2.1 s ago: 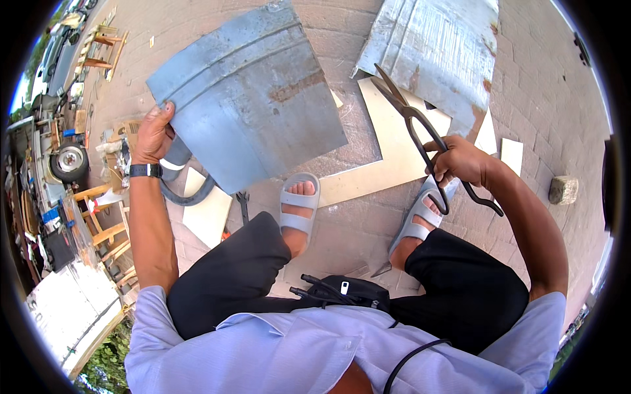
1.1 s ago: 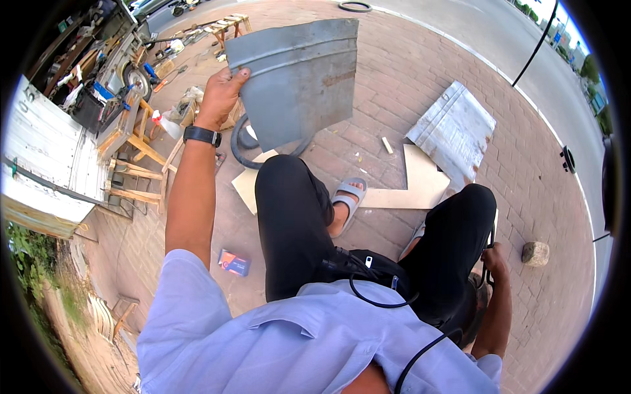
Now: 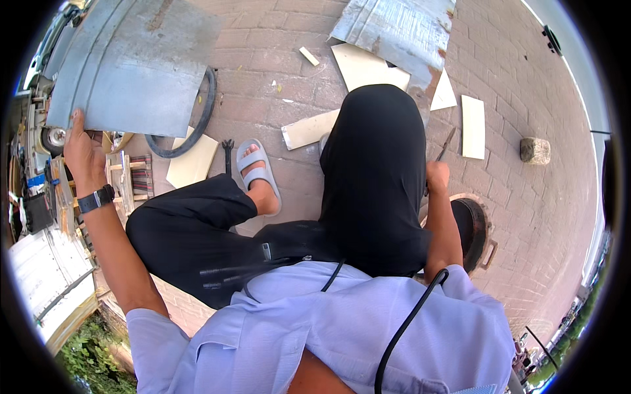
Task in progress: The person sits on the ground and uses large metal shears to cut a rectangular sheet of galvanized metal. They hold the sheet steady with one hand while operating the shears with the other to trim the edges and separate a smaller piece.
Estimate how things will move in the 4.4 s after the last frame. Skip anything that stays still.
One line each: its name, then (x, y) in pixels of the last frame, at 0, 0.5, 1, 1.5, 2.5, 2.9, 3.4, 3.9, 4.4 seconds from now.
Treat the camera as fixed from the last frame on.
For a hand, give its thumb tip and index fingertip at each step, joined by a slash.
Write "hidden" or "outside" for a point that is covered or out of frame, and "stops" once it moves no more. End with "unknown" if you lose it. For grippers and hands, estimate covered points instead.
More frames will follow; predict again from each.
square blue-gray metal sheet: (136, 67) (150, 93) (151, 103) (181, 82) (156, 16) outside outside (168, 16) (168, 23)
large black metal shears: (439, 158) (457, 128) (457, 128) hidden hidden hidden hidden hidden hidden
rusty galvanized sheet with a narrow tail: (402, 32) (402, 32) (394, 27) (392, 4) outside stops
left hand: (78, 112)/(80, 109) (92, 124)/(92, 123) (91, 129)/(92, 128) (108, 106)/(115, 102) (107, 91)/(119, 76) (121, 65)/(136, 51) (145, 51)/(164, 35) (129, 70)/(144, 52) (130, 72)/(145, 53)
right hand: (432, 164)/(431, 169) (426, 133)/(439, 135) (423, 110)/(428, 113) (410, 62)/(417, 61) outside outside outside (254, 1)/outside (247, 1)/outside

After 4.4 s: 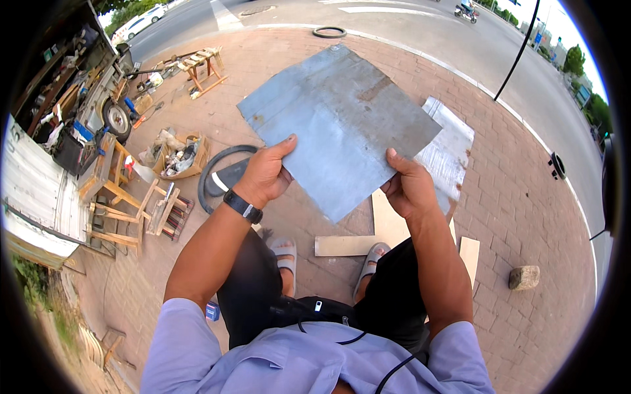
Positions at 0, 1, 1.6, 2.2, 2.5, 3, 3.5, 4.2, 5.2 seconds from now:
square blue-gray metal sheet: (338, 128) (338, 127) (340, 125) (346, 124) (347, 124) (344, 126) (342, 126) (339, 143) (303, 162)
left hand: (294, 136)/(302, 131) (295, 137)/(303, 133) (292, 136)/(299, 130) (288, 135)/(295, 129) (290, 133)/(297, 127) (297, 137)/(302, 127) (301, 139)/(305, 132) (296, 134)/(301, 128) (282, 145)/(282, 146)
right hand: (391, 148)/(384, 142) (392, 151)/(386, 144) (391, 150)/(386, 145) (390, 154)/(386, 148) (390, 154)/(388, 153) (386, 161)/(388, 154) (384, 161)/(386, 155) (385, 156)/(380, 156) (446, 162)/(452, 154)

